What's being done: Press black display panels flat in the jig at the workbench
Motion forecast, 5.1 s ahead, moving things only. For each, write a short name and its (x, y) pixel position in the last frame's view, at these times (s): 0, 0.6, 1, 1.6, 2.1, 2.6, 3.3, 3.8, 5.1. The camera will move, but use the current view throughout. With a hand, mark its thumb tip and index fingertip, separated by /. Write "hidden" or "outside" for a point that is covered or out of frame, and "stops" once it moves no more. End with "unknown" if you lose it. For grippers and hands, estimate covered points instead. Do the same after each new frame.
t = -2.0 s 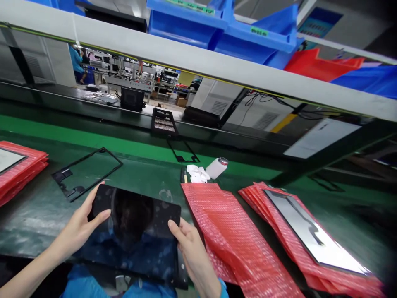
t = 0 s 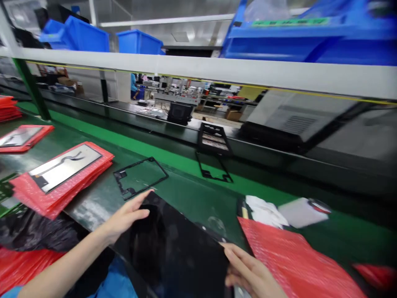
black display panel: (174, 252) (162, 247) (161, 244) (183, 248) (188, 266) (185, 266) (205, 271) (238, 239) (253, 228)
left hand: (149, 211)/(153, 189) (142, 203)/(144, 187) (142, 200)/(145, 181) (153, 201)/(145, 178) (220, 231)/(231, 224) (215, 227)/(228, 232) (232, 208)/(223, 210) (224, 186)/(210, 180) (212, 180)/(197, 176)
right hand: (224, 247)/(218, 247) (228, 246)/(216, 246) (221, 244)/(219, 255) (225, 250)/(220, 228) (226, 257)/(217, 232) (223, 255)/(213, 231) (257, 258)/(227, 224) (262, 241)/(253, 220) (278, 221)/(270, 202)

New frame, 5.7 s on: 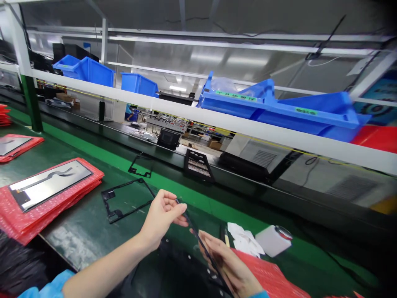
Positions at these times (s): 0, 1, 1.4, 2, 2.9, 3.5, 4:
black display panel: (203, 247) (198, 256) (193, 262) (189, 256) (180, 260) (190, 207) (198, 207)
left hand: (188, 201)/(175, 198) (164, 219)/(159, 218) (161, 217)/(155, 218) (161, 208)/(161, 208) (159, 206)/(158, 203) (153, 225)/(155, 222) (167, 235)/(167, 229)
right hand: (207, 238)/(200, 233) (217, 248)/(213, 231) (208, 250)/(208, 234) (209, 250)/(208, 239) (203, 252)/(199, 245) (201, 215)/(206, 217) (206, 218)/(213, 211)

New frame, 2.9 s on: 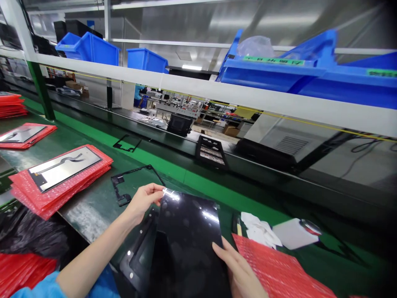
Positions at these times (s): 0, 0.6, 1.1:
black display panel: (189, 247) (201, 195) (211, 195)
left hand: (168, 193)/(167, 190) (161, 211)/(163, 208) (176, 222)/(176, 215)
right hand: (215, 241)/(211, 233) (214, 204)/(220, 206) (220, 208)/(229, 200)

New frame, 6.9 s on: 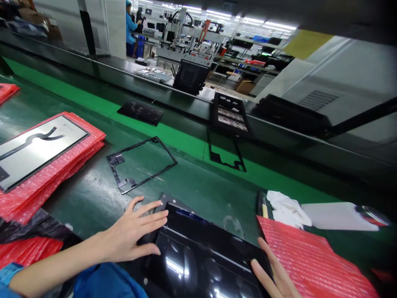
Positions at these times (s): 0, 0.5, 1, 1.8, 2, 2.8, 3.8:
black display panel: (208, 258) (204, 255) (203, 257) (206, 270) (207, 271) (196, 266) (199, 271)
left hand: (156, 251)/(169, 219) (157, 249)/(169, 218) (155, 240)/(166, 217) (154, 246)/(165, 225) (154, 259)/(167, 225) (150, 239)/(168, 226) (162, 228)/(176, 211)

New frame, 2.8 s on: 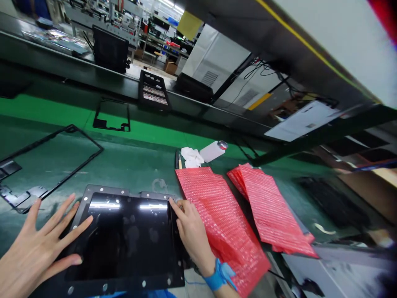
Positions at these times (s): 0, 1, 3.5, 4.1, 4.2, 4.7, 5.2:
left hand: (79, 241)/(94, 217) (90, 223)/(97, 199) (98, 217)/(100, 187) (67, 257)/(84, 214) (68, 256)/(86, 213) (81, 253)/(89, 213) (81, 293)/(73, 223)
right hand: (182, 216)/(169, 199) (182, 215)/(168, 200) (166, 204)/(168, 193) (173, 270)/(177, 214) (173, 271)/(177, 212) (172, 254)/(178, 212) (143, 207)/(134, 193)

